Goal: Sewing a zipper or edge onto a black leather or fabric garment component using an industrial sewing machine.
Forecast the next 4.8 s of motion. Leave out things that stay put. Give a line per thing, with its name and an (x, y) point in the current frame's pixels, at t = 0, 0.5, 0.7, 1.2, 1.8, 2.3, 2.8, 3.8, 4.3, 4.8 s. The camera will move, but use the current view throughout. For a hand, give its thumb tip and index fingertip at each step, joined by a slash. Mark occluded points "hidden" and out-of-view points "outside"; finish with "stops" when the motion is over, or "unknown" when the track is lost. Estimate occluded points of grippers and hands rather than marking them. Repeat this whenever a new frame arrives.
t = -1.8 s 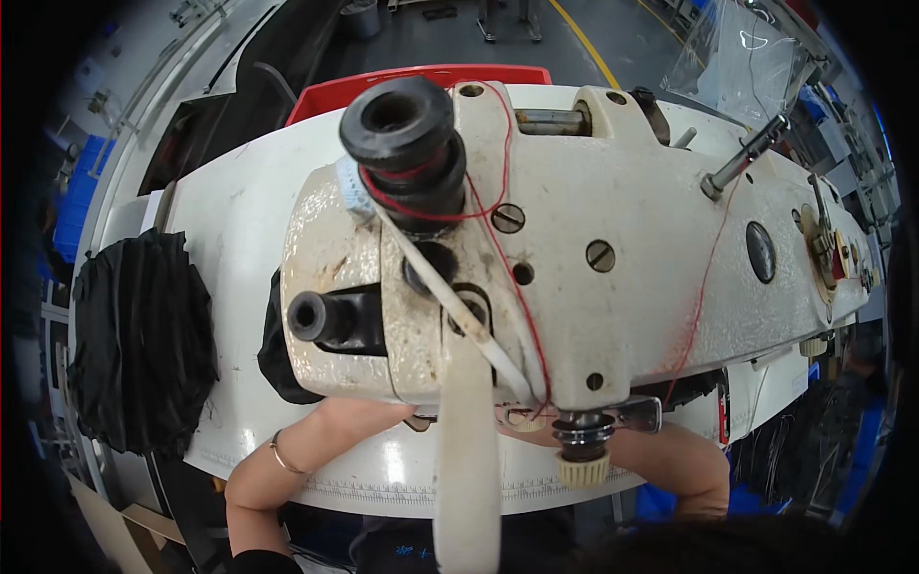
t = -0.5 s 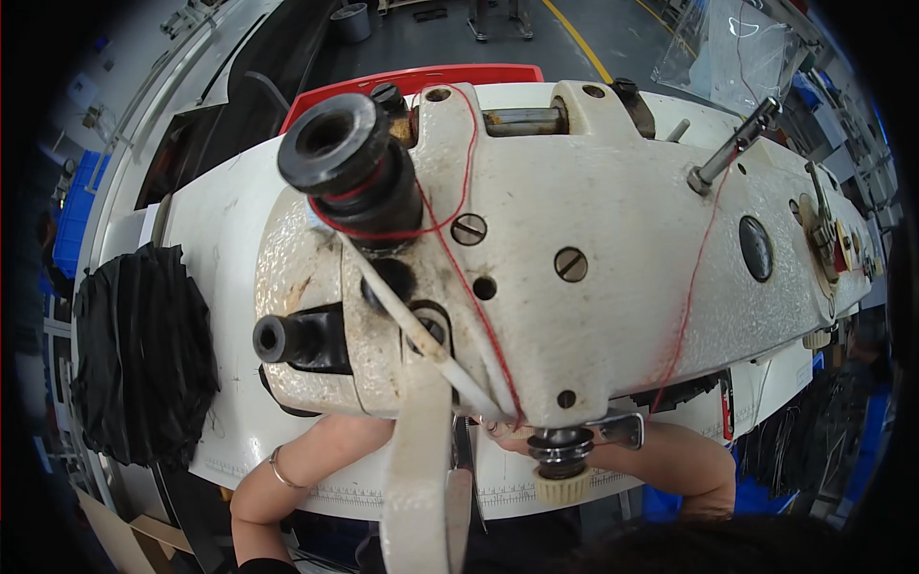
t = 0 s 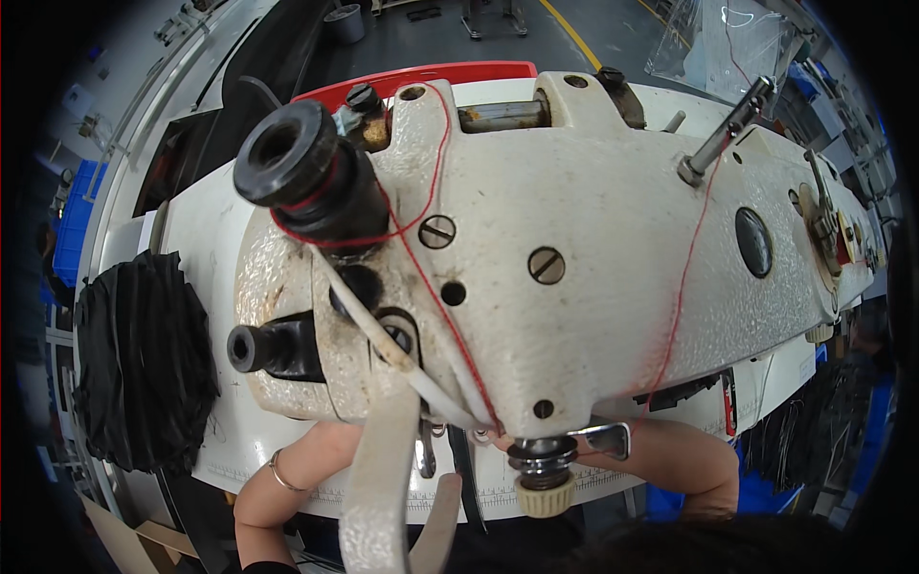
black fabric panel with white label: (290, 407) (302, 415) (306, 418) (298, 386) (303, 389) (298, 349) (299, 349) (306, 329) (303, 369) (302, 381)
black zipper strip: (462, 466) (464, 465) (467, 464) (455, 449) (466, 460) (464, 450) (470, 455) (467, 439) (455, 457) (452, 462)
left hand: (404, 397)/(419, 387) (411, 395)/(415, 379) (409, 412)/(423, 392) (434, 403)/(442, 376) (428, 418)/(443, 392) (426, 391)/(448, 367) (427, 403)/(450, 380) (407, 374)/(410, 352) (409, 397)/(429, 376) (409, 418)/(436, 393)
right hand: (490, 401)/(477, 388) (497, 414)/(483, 403) (501, 422)/(488, 410) (495, 421)/(477, 408) (489, 427)/(470, 412) (500, 416)/(478, 393) (490, 420)/(473, 390) (515, 398)/(510, 390) (492, 413)/(466, 394) (485, 419)/(469, 400)

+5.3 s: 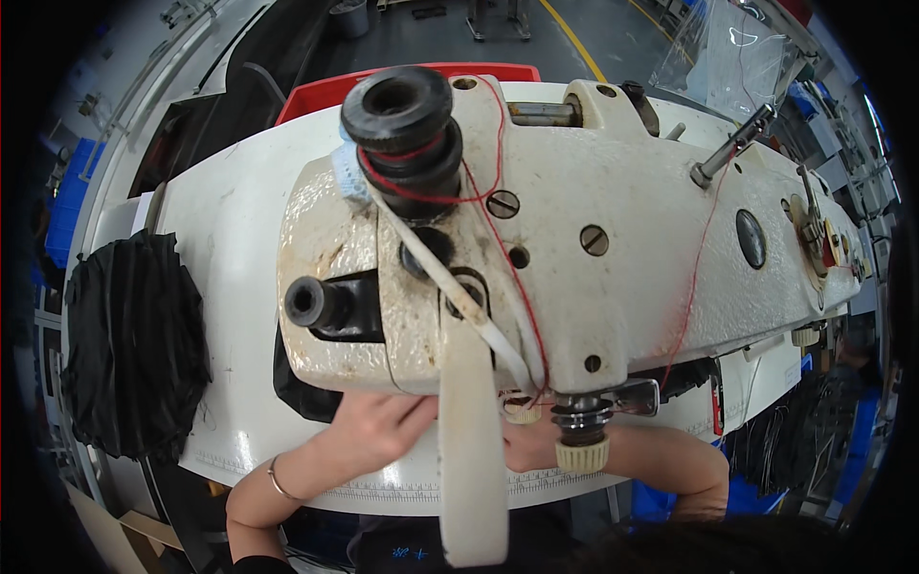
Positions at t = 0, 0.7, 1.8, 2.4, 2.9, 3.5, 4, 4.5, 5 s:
black fabric panel with white label: (299, 387) (307, 402) (380, 399) (382, 406) (363, 388) (371, 415) (382, 418) hidden hidden
black zipper strip: hidden hidden (461, 422) (472, 461) (469, 464) hidden hidden hidden hidden
left hand: (415, 408)/(441, 386) (428, 409)/(452, 391) (423, 493)/(440, 475) (448, 489)/(459, 476) (327, 457)/(355, 433) (451, 492)/(459, 478) (443, 487)/(459, 470) (431, 396)/(450, 380) (423, 423)/(442, 401)
right hand: (492, 434)/(489, 422) (496, 419)/(490, 406) (497, 498)/(482, 484) (503, 498)/(493, 480) (505, 498)/(493, 480) (505, 501)/(493, 482) (504, 500)/(492, 479) (492, 413)/(494, 403) (502, 404)/(498, 388)

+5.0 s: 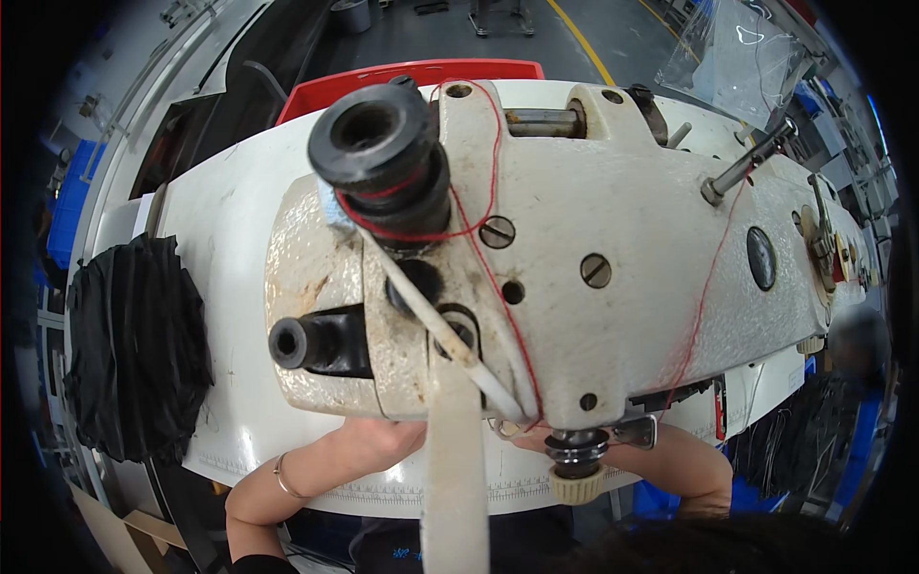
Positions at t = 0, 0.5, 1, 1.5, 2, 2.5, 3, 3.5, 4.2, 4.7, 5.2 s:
black fabric panel with white label: hidden hidden hidden (351, 387) (323, 245) (340, 341) (446, 491) (730, 518) (659, 442) hidden hidden
left hand: (423, 426)/(442, 405) (420, 417)/(438, 403) (422, 422)/(446, 401) (429, 409)/(453, 389) (428, 367)/(440, 345) (412, 431)/(419, 422) (350, 461)/(334, 450) (401, 503)/(400, 464) (467, 478)/(478, 471) (131, 449)/(121, 445) (112, 412)/(96, 400)
right hand: (501, 408)/(497, 392) (495, 402)/(489, 389) (508, 399)/(501, 388) (512, 380)/(509, 379) (517, 399)/(506, 377) (462, 462)/(467, 431) (520, 436)/(539, 410) (756, 518)/(753, 506) (625, 465)/(628, 440) (626, 488)/(626, 481) (116, 427)/(77, 384)

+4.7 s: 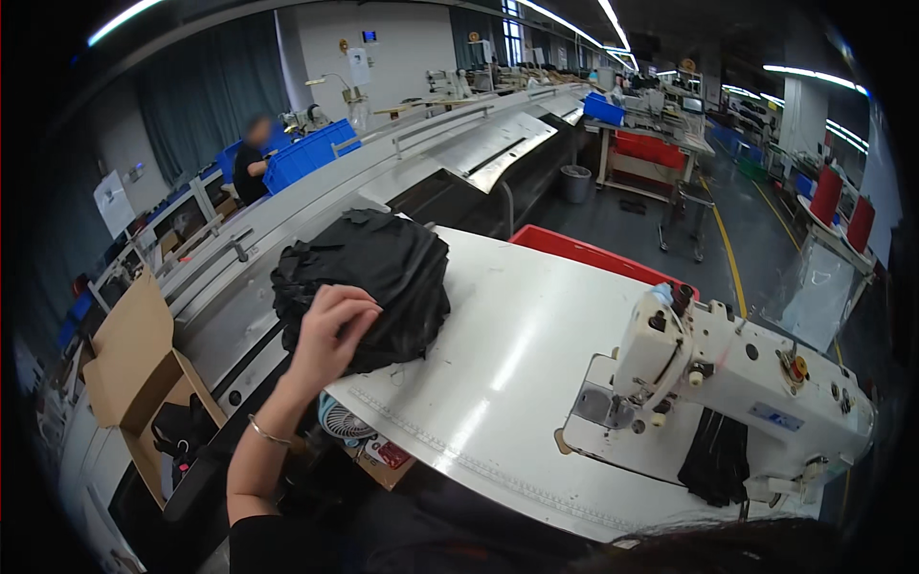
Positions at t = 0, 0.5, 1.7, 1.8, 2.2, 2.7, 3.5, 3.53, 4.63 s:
black fabric panel with white label: (366, 280) (350, 276) (490, 418) (491, 413) (485, 417) (536, 440) (565, 407) stops
left hand: (371, 322)/(376, 313) (350, 295)/(358, 277) (488, 420)/(490, 407) (485, 403)/(484, 394) (554, 368)/(563, 359) unknown
right hand: (668, 540)/(672, 530) (355, 304)/(366, 254) (464, 528)/(447, 500) (511, 478)/(503, 451) (507, 464)/(499, 430) (560, 500)/(551, 465) (615, 505)/(625, 484) (650, 486)/(656, 472) (745, 480)/(752, 448)

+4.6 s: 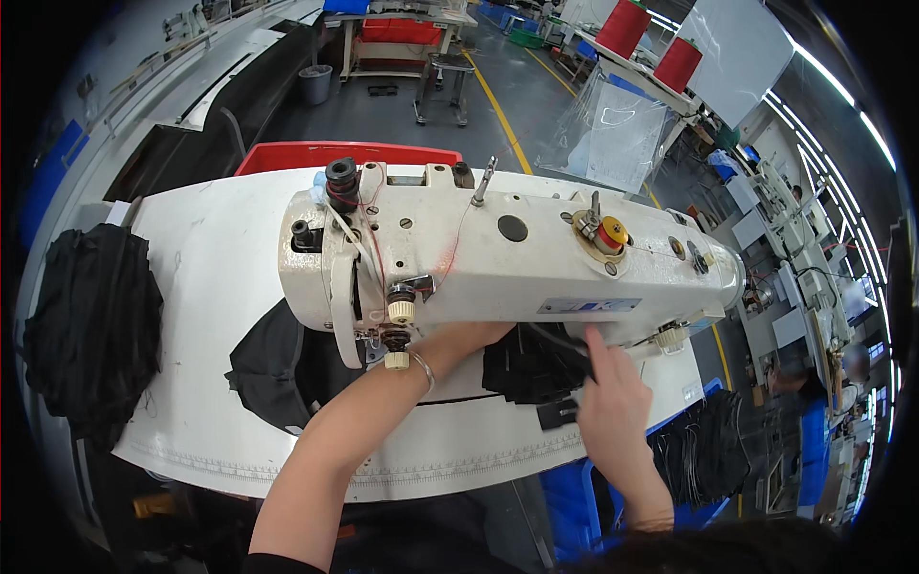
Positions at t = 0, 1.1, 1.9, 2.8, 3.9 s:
black fabric panel with white label: (294, 366) (294, 366) (294, 366) (284, 327) (252, 308)
black zipper strip: (557, 344) (359, 518) (367, 543) (380, 440) (378, 439)
left hand: (512, 302)/(521, 291) (353, 528)/(352, 516) (350, 555)/(360, 546) (320, 405)/(328, 378) (340, 389)/(355, 369)
right hand: (590, 376)/(584, 337) (370, 525)/(364, 511) (390, 553)/(383, 517) (408, 410)/(408, 398) (389, 432)/(390, 423)

